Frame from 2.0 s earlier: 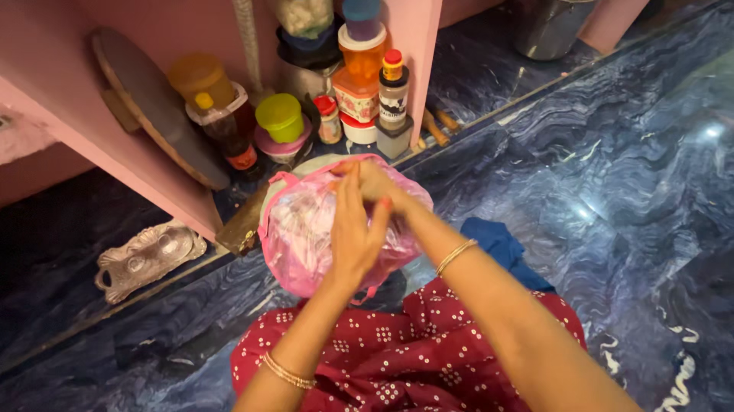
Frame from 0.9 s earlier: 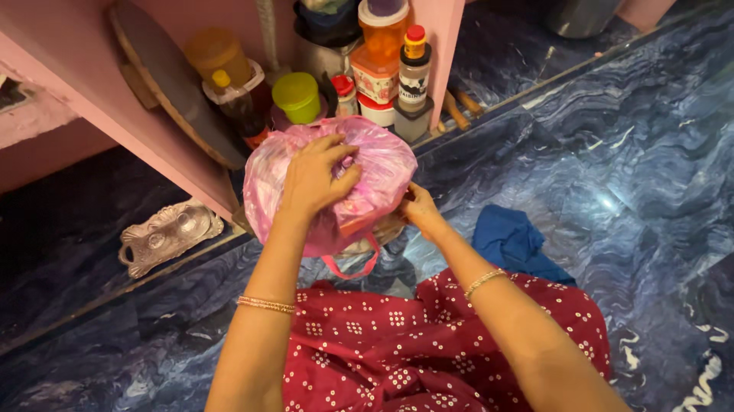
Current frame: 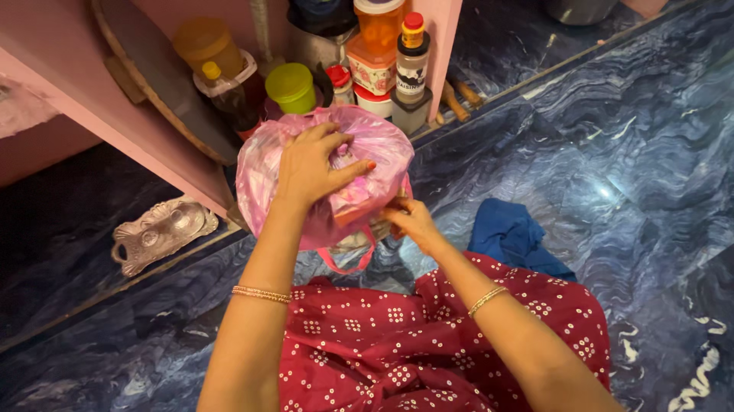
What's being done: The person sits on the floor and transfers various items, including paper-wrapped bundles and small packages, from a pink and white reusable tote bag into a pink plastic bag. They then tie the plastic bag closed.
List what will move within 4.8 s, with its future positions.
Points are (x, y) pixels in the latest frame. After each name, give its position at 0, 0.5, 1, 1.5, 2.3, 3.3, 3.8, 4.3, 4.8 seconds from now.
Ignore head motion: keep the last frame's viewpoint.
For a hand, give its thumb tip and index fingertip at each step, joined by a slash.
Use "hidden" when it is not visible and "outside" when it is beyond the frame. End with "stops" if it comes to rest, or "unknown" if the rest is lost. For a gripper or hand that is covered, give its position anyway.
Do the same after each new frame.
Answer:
filled pink plastic bag: (322, 175) (326, 174) (320, 178) (323, 176) (305, 177) (312, 188) (321, 184) (327, 199) (331, 200)
pink and white tote bag: (361, 231) (349, 238) (294, 261) (315, 280) (333, 254) hidden hidden (235, 224) hidden
left hand: (369, 168)/(348, 141) (385, 181)/(354, 136) (368, 201)/(351, 136) (365, 200)/(347, 136) (375, 189)/(396, 162) (378, 220)/(392, 181) (385, 220)/(403, 176) (389, 218)/(373, 155) (398, 215)/(386, 158)
right hand: (385, 211)/(383, 213) (365, 229)/(372, 225) (378, 226)/(384, 238) (399, 190)/(400, 191) (393, 174)/(392, 173) (400, 180)/(407, 188) (398, 180)/(413, 180) (415, 167)/(418, 161) (410, 166)/(407, 159)

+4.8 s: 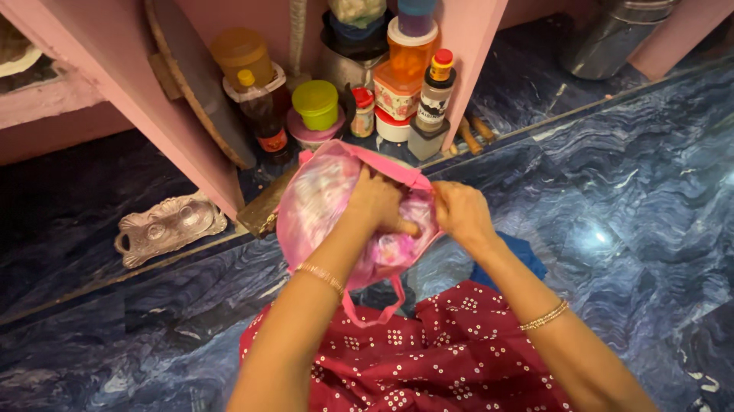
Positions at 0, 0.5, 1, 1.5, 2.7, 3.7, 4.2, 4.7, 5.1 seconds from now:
filled pink plastic bag: (350, 215) (359, 208) (357, 191) (361, 189) (374, 172) (361, 192) (348, 211) (357, 197) (365, 192)
pink and white tote bag: (365, 238) (367, 230) (374, 218) (372, 219) (377, 215) (356, 203) (357, 218) (364, 199) (368, 198)
left hand: (415, 238)/(408, 181) (312, 176)/(309, 158) (311, 249)/(307, 257) (306, 240)/(310, 259) (299, 190)/(297, 198) (297, 233)/(293, 234) (361, 310)/(357, 239) (381, 237)/(346, 159) (378, 237)/(358, 164)
right hand: (435, 192)/(432, 185) (378, 226)/(388, 173) (388, 199)/(391, 154) (334, 251)/(319, 220) (347, 221)/(317, 175) (313, 242)/(306, 217) (328, 213)/(320, 163) (350, 202)/(331, 150) (348, 200)/(339, 152)

